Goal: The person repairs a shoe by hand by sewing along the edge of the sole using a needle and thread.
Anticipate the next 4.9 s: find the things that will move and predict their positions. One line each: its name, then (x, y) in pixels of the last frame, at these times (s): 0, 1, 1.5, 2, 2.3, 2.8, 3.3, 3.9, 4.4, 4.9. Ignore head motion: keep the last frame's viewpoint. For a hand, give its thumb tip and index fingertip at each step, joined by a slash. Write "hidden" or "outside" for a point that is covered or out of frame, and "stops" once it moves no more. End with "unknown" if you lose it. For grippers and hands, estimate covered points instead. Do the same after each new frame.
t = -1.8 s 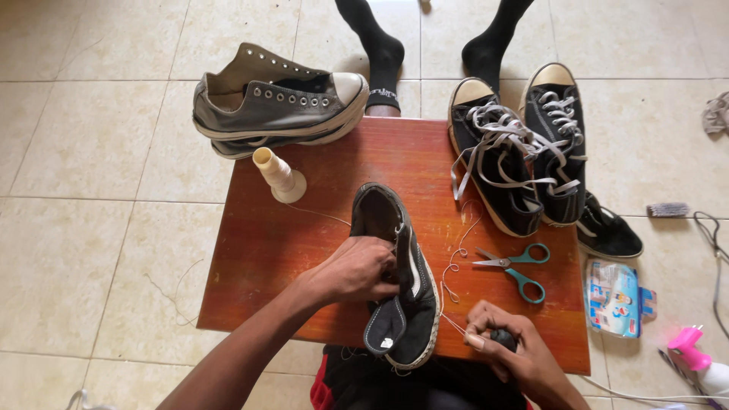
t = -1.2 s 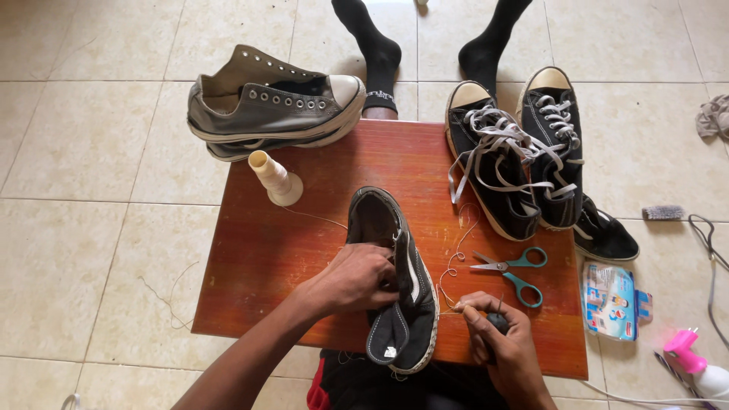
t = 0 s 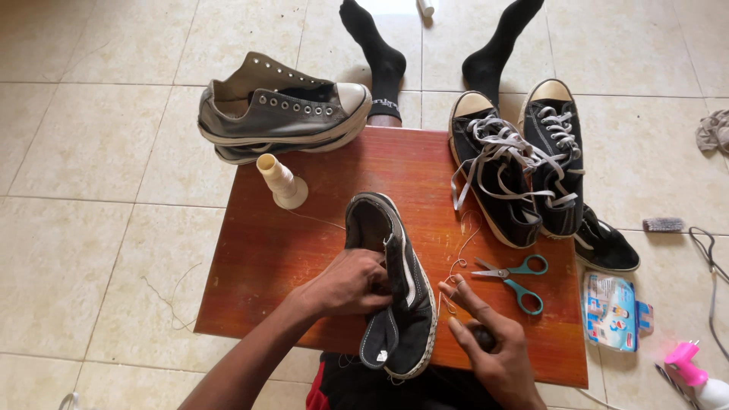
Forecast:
dark-handled sewing awl: (478, 334) (457, 330) (514, 275) (509, 188) (477, 240) (468, 304) (497, 335) (494, 330) stops
cream sewing thread: (453, 277) (445, 282) (434, 311) (445, 256) (423, 250) (444, 261) (466, 302) (460, 329) (452, 325) (469, 325)
left hand: (392, 297)/(368, 292) (383, 299)/(361, 297) (382, 300)/(364, 297) (385, 299)/(360, 295) (390, 302)/(363, 298) (380, 296)/(360, 292) (385, 293)/(362, 292) (326, 238)/(296, 244) (384, 280)/(379, 271) (389, 280)/(376, 276)
right hand: (450, 325)/(458, 276) (438, 319)/(439, 315) (485, 252)/(498, 276) (474, 164)/(467, 112) (456, 239)/(451, 221) (435, 310)/(439, 311) (466, 336)/(467, 347) (462, 322)/(460, 333) (464, 320)/(457, 329) (470, 320)/(459, 327)

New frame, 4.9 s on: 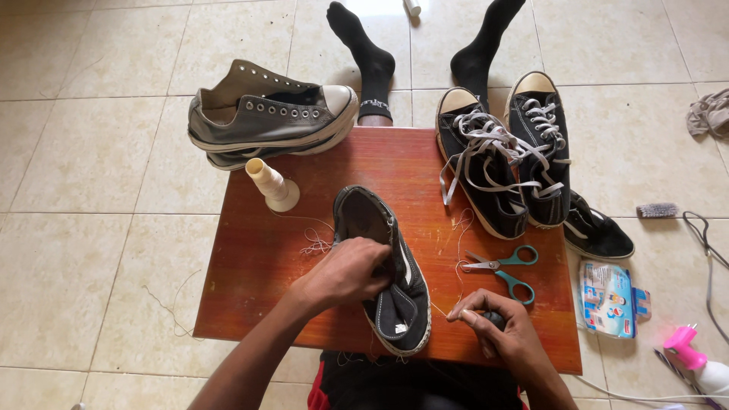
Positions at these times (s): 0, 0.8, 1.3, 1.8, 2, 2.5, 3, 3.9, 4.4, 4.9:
dark-handled sewing awl: (491, 320) (481, 315) (484, 308) (476, 328) (447, 337) (466, 327) (451, 325) (457, 314) (456, 312) (445, 309)
cream sewing thread: (442, 310) (434, 302) (443, 299) (463, 288) (451, 268) stops
left hand: (383, 277)/(370, 273) (386, 276)/(367, 275) (380, 275)/(366, 276) (403, 289)/(394, 289) (411, 302)/(401, 286) (388, 304)/(385, 276) (386, 303)/(385, 275) (399, 307)/(396, 279) (400, 303)/(382, 299) (398, 298)/(405, 299)
right hand: (463, 313)/(454, 321) (452, 308)/(453, 317) (458, 299)/(454, 306) (444, 324)/(448, 311) (424, 337)/(427, 323) (447, 331)/(443, 309) (429, 324)/(427, 311) (437, 315)/(435, 314) (438, 314)/(435, 314) (426, 308)/(426, 310)

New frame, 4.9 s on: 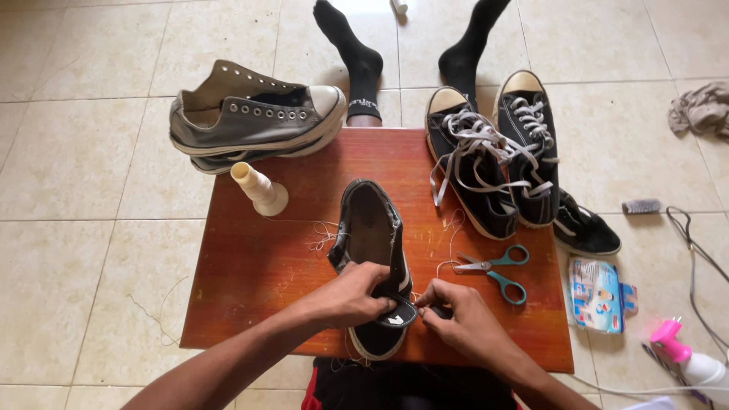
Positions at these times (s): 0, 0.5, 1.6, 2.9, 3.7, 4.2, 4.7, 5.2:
dark-handled sewing awl: (440, 311) (429, 304) (433, 297) stops
left hand: (392, 301)/(399, 303) (390, 298)/(397, 296) (363, 252)/(370, 249) (372, 266)/(366, 264) (368, 273)/(371, 263) (375, 270)/(371, 264) (372, 277)/(372, 272) (365, 275)/(356, 271)
right hand: (421, 311)/(420, 313) (408, 306)/(414, 304) (417, 299)/(420, 299) (415, 297)/(424, 298) (414, 295)/(424, 301) (413, 295)/(422, 302) (412, 295)/(420, 302) (415, 303)/(424, 299)

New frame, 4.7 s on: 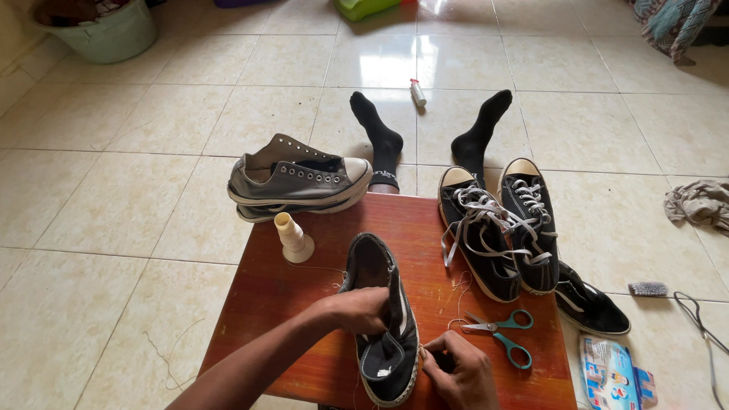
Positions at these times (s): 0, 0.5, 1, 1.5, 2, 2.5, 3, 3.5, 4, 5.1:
dark-handled sewing awl: (440, 360) (443, 361) (446, 362) (481, 373) (464, 369) (465, 355) (473, 354) (482, 358) (456, 369) (499, 294)
cream sewing thread: (456, 315) (456, 317) (436, 348) (438, 352) (434, 347) (433, 345) (437, 345) (441, 346) (441, 335) (442, 314)
left hand: (386, 329)/(386, 325) (379, 327)/(372, 322) (381, 329)/(376, 324) (384, 323)/(375, 324) (384, 330)/(372, 322) (381, 329)/(372, 323) (377, 330)/(366, 320) (373, 332)/(357, 320) (374, 325)/(353, 310) (376, 327)/(361, 320)
right hand: (422, 352)/(430, 360) (424, 362)/(433, 358) (421, 364)/(452, 363) (448, 384)/(481, 380) (433, 363)/(439, 356) (436, 349)/(440, 360) (455, 355)/(456, 355) (450, 360)/(452, 352) (431, 368)/(424, 343) (481, 276)/(474, 274)

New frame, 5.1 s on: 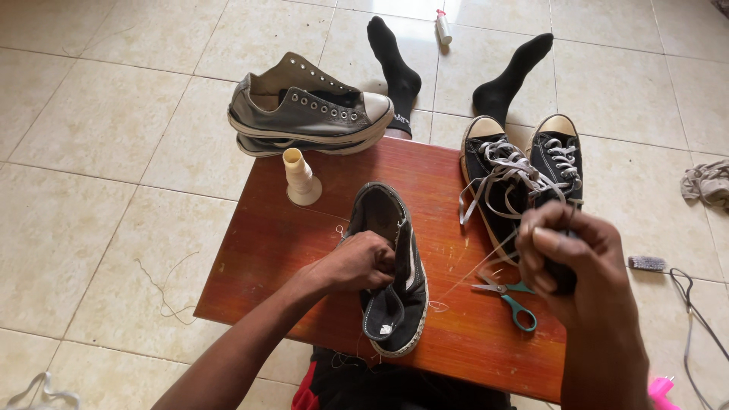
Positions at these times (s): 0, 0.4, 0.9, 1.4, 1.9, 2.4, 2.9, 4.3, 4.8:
dark-handled sewing awl: (556, 262) (495, 234) (464, 299) (498, 322) (493, 338) (501, 336) (504, 333) (483, 343) (485, 354)
cream sewing thread: (469, 273) (451, 242) (467, 251) (487, 284) (498, 293) (497, 294) (521, 291) (519, 289) (525, 296)
left hand: (387, 277)/(372, 269) (391, 278)/(371, 270) (385, 275)/(368, 262) (410, 264)/(390, 264) (334, 214)/(330, 216) (388, 268)/(387, 258) (403, 266)/(396, 263) (395, 242)/(356, 235) (427, 303)/(411, 286)
right hand: (537, 240)/(527, 237) (470, 231)/(469, 208) (436, 304)/(439, 300) (467, 316)/(468, 328) (462, 330)/(465, 339) (471, 326)/(467, 330) (475, 322)/(468, 328) (454, 331)/(450, 339) (458, 342)/(449, 345)

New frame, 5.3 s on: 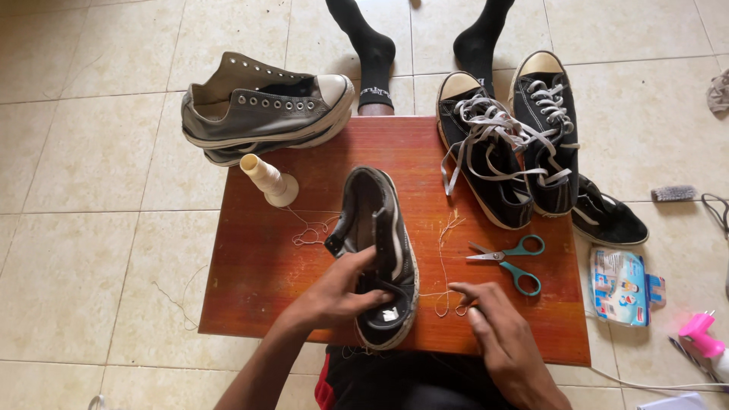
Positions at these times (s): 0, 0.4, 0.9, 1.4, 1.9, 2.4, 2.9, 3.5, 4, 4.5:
dark-handled sewing awl: (478, 313) (453, 318) (447, 314) (447, 313) (447, 313) (447, 314) (458, 309) (446, 312) (440, 312) (436, 309)
left hand: (396, 295)/(397, 278) (378, 300)/(385, 270) (378, 298)/(384, 272) (378, 298)/(383, 274) (378, 298)/(383, 274) (379, 299)/(385, 274) (402, 303)/(407, 293) (403, 308)/(419, 299) (405, 307)/(409, 305) (402, 305)/(400, 302)
right hand: (471, 313)/(450, 287) (423, 312)/(418, 301) (420, 308)/(415, 297) (421, 308)/(415, 297) (421, 306)/(416, 297) (422, 307)/(417, 302) (437, 309)/(435, 310) (430, 312)/(426, 309) (423, 310)/(424, 310) (422, 312)/(420, 306)

